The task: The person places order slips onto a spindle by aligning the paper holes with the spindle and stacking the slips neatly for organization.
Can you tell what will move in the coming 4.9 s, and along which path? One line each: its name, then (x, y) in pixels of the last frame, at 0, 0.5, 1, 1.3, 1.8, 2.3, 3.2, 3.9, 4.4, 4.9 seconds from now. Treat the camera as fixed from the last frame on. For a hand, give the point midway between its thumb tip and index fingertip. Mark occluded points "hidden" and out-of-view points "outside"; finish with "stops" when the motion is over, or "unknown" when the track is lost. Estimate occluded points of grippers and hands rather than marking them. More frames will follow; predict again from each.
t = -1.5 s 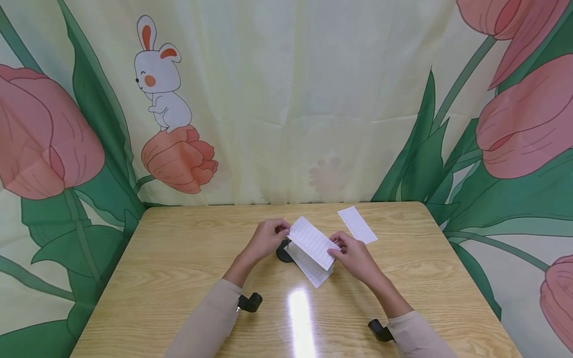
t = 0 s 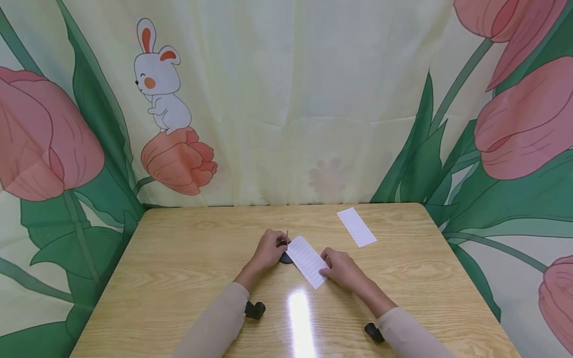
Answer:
white lined order slip: (356, 227) (356, 227) (356, 227) (356, 227) (356, 227) (358, 229) (360, 226) (368, 223) (368, 216) (359, 211)
right hand: (323, 267) (327, 265) (357, 242) (369, 232) (371, 236) (372, 238) (374, 237) (384, 231) (386, 225) (377, 218)

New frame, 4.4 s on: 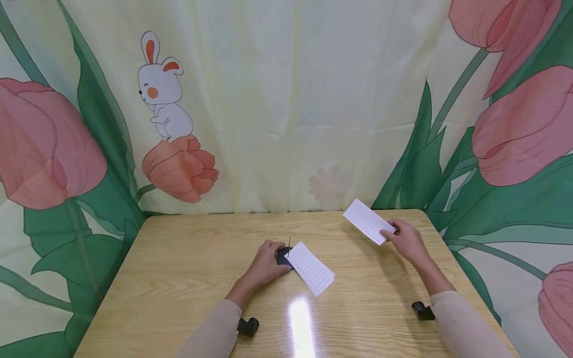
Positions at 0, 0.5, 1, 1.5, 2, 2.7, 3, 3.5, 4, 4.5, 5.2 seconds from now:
white lined order slip: (369, 222) (359, 217) (341, 220) (327, 227) (320, 231) (318, 237) (317, 239) (317, 241) (317, 241) (316, 243) (315, 250)
left hand: (291, 257) (286, 244) (285, 230) (292, 224) (295, 224) (294, 229) (294, 231) (294, 232) (293, 233) (293, 233) (293, 239)
right hand: (387, 230) (378, 224) (362, 226) (348, 233) (339, 238) (335, 244) (335, 245) (334, 247) (334, 247) (333, 250) (330, 257)

